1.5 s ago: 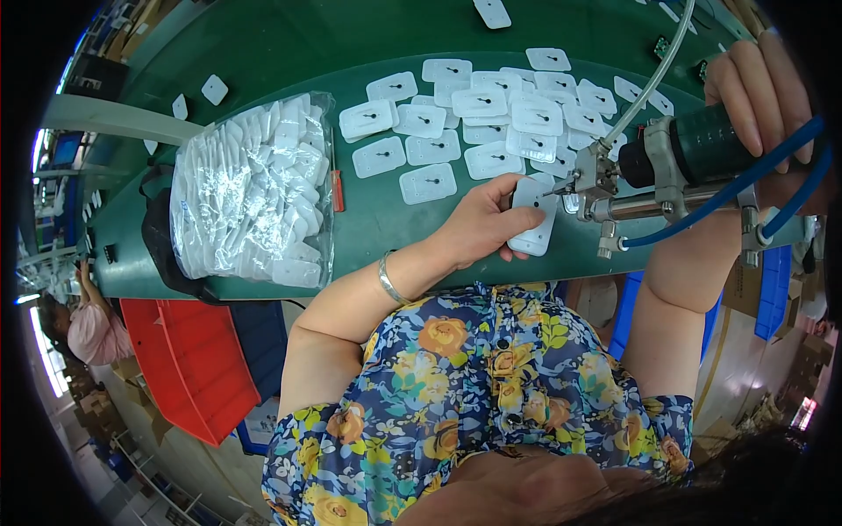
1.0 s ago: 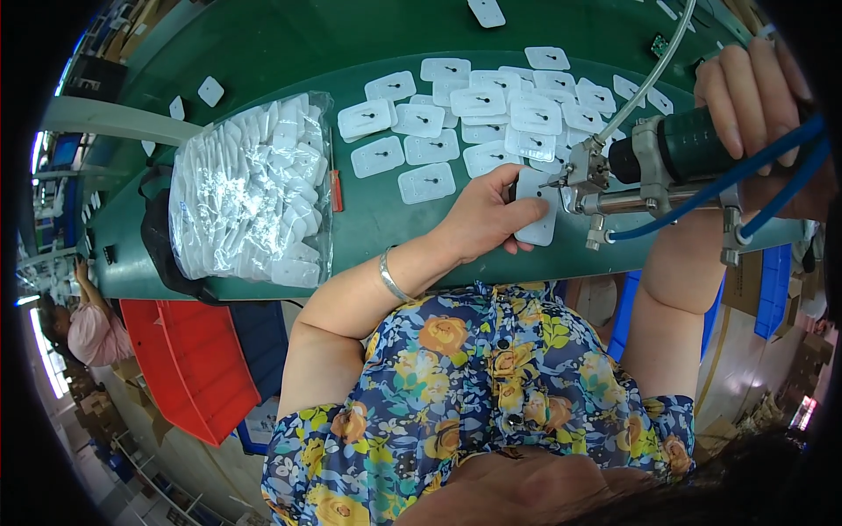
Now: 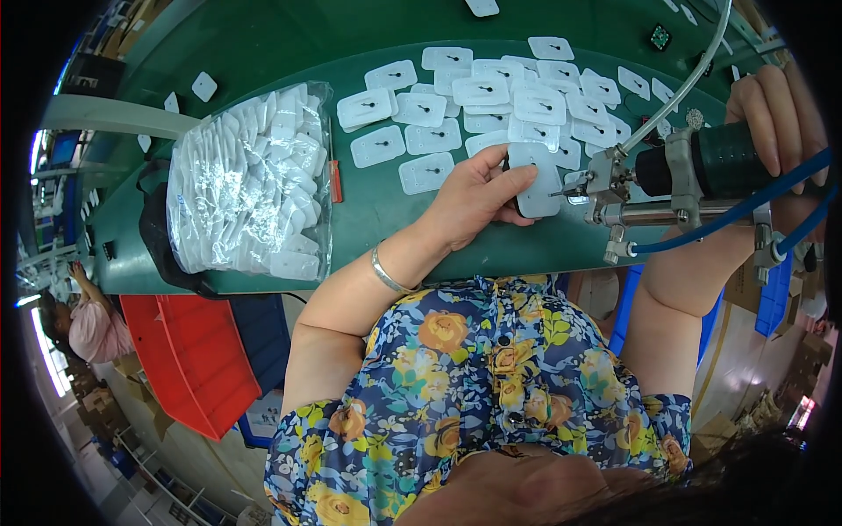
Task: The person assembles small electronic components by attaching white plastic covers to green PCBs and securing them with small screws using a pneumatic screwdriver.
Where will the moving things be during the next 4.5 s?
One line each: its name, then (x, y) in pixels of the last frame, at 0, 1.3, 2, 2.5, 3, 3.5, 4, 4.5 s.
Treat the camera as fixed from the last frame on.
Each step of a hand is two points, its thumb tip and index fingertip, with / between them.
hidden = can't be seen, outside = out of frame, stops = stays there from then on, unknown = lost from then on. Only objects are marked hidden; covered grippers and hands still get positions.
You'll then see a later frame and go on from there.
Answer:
pneumatic screwdriver: (697, 166) (689, 179) (720, 182) (743, 150) (739, 91) (756, 131) (703, 148) hidden
black device with white cover: hidden (543, 185) (461, 136) (384, 13) (337, 17) stops
black device with white cover: (482, 5) (482, 5) (482, 5) (482, 5) (482, 5) outside (555, 201) (562, 195)

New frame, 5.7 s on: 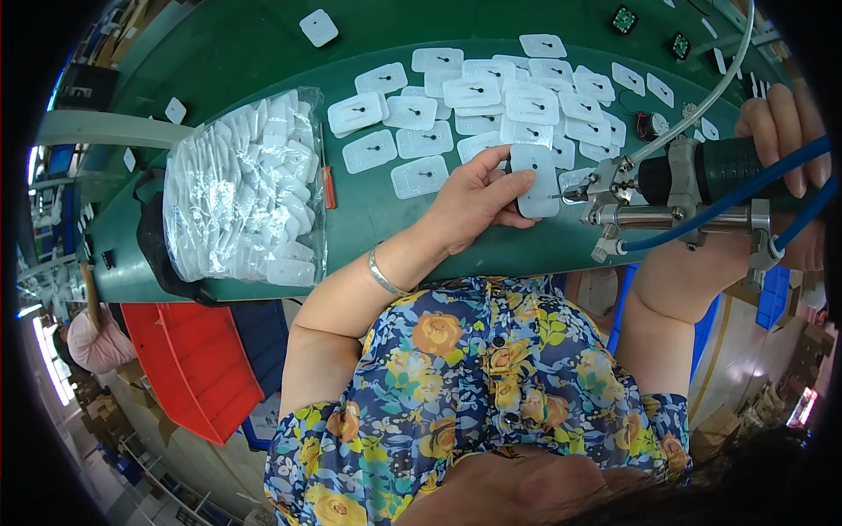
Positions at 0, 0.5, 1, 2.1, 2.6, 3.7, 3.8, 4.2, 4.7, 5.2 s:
pneumatic screwdriver: (700, 175) (707, 158) (701, 175) (740, 175) (782, 124) hidden hidden hidden hidden hidden
black device with white cover: (534, 180) (522, 167) (539, 182) (484, 157) (433, 39) (349, 15) stops
black housing with green PCB: (624, 20) (624, 20) (624, 20) (624, 20) (624, 20) (624, 20) (609, 8) outside outside outside
left hand: (535, 173)/(539, 157) (524, 170)/(519, 143) (541, 180)/(533, 156) (495, 159)/(493, 120) (447, 47)/(436, 29) (462, 19)/outside (456, 22)/(448, 3) outside/(459, 2) (325, 12)/(360, 7) outside/(386, 4)

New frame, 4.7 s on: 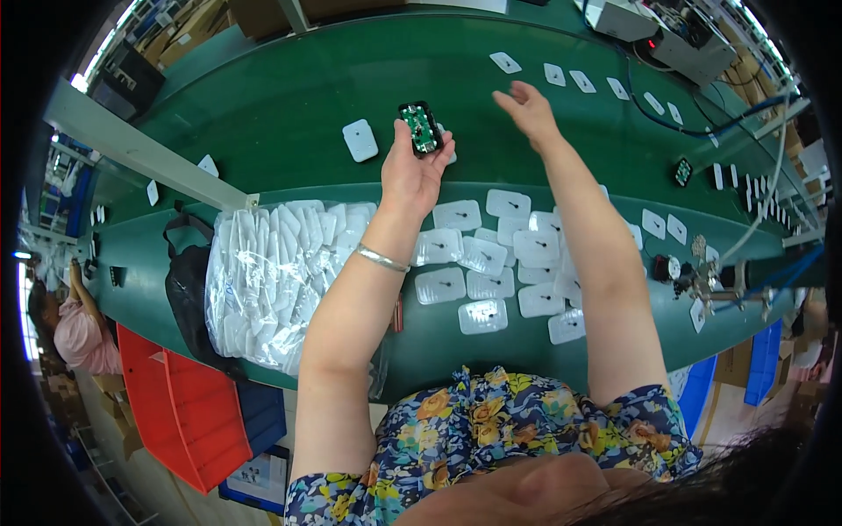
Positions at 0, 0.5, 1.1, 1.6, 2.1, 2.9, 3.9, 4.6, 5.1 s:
black housing with green PCB: (420, 129) (448, 132) (444, 152) (456, 183) (533, 348) (556, 336) (553, 323) (552, 327) (575, 356)
white plastic cover: (505, 62) (505, 62) (496, 63) (504, 120) (561, 358) (587, 346) (588, 332) (590, 355) (591, 372)
left hand: (402, 123)/(431, 123) (430, 127)/(461, 138) (425, 147)/(459, 157) (437, 158)/(462, 165) (521, 342)/(519, 283) (534, 353)/(551, 303) (536, 344)/(535, 288) (535, 348)/(537, 290) (553, 372)/(559, 346)
right hand: (501, 95)/(521, 82) (509, 77)/(527, 66) (489, 74)/(524, 62) (517, 124)/(530, 109) (551, 340)/(540, 296) (560, 346)/(552, 283) (549, 338)/(541, 285) (546, 340)/(539, 291) (551, 357)/(567, 298)

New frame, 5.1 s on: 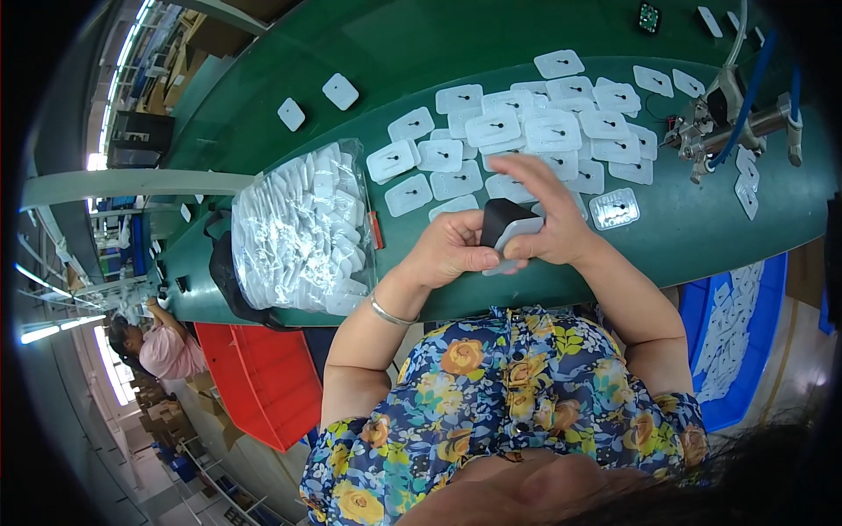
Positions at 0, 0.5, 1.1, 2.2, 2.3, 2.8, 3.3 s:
pneumatic screwdriver: (737, 104) (737, 104) (737, 104) (690, 163) (696, 162) (685, 142) (683, 174)
black housing with green PCB: (504, 229) (513, 213) (521, 233) (542, 237) (542, 238) (529, 223) (538, 213)
white plastic cover: (516, 243) (519, 223) (526, 234) (547, 237) (547, 237) (537, 224) (542, 213)
left hand: (505, 260)/(524, 232) (514, 242)/(511, 189) (528, 236)/(532, 203) (552, 241)/(558, 210) (551, 242)/(558, 211) (544, 236)/(545, 200) (537, 212)/(544, 187)
right hand: (503, 241)/(506, 170) (512, 223)/(507, 188) unknown

